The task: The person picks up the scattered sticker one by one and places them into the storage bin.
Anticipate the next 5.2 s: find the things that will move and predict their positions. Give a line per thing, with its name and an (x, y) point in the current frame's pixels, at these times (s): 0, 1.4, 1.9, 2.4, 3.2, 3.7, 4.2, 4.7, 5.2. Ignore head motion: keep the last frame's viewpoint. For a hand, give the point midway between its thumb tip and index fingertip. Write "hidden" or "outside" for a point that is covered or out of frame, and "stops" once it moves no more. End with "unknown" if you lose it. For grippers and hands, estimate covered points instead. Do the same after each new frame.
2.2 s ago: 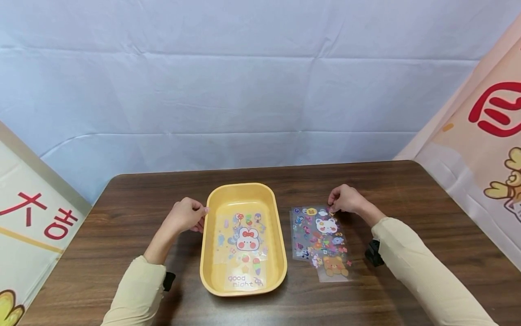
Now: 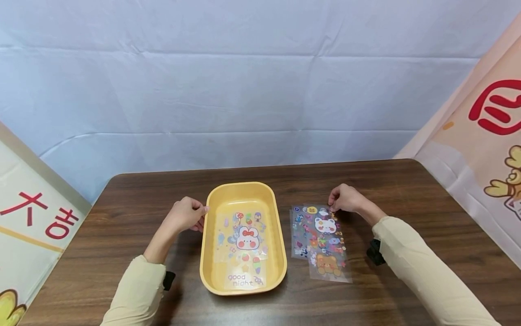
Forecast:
clear sticker sheet with white and brown bears: (327, 243) (337, 243) (338, 242) (337, 241) (338, 241) (341, 241) (338, 243) (332, 238) (331, 237)
right hand: (337, 208) (345, 209) (345, 207) (346, 207) (345, 208) (345, 207) (346, 208) (347, 205) (344, 201)

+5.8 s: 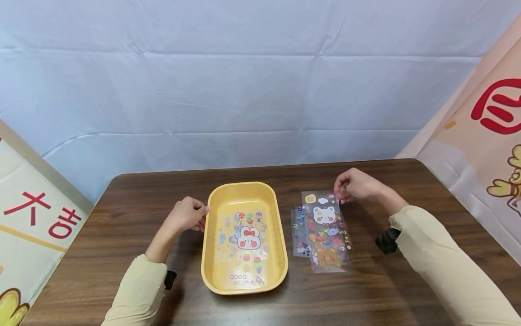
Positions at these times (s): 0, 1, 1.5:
clear sticker sheet with white and brown bears: (326, 232) (324, 220) (321, 214)
right hand: (343, 195) (345, 180) (344, 175)

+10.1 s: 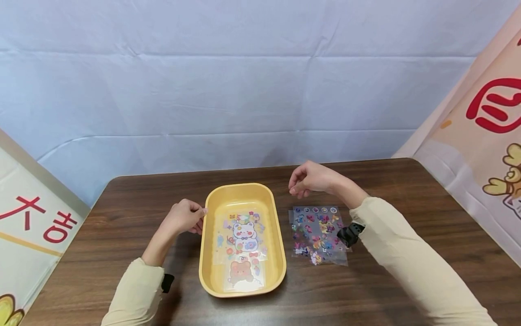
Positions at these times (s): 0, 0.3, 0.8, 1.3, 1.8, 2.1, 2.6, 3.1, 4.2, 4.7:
right hand: (296, 191) (302, 191) (314, 192) (325, 194) (331, 197) (332, 200) (334, 206) (336, 209) stops

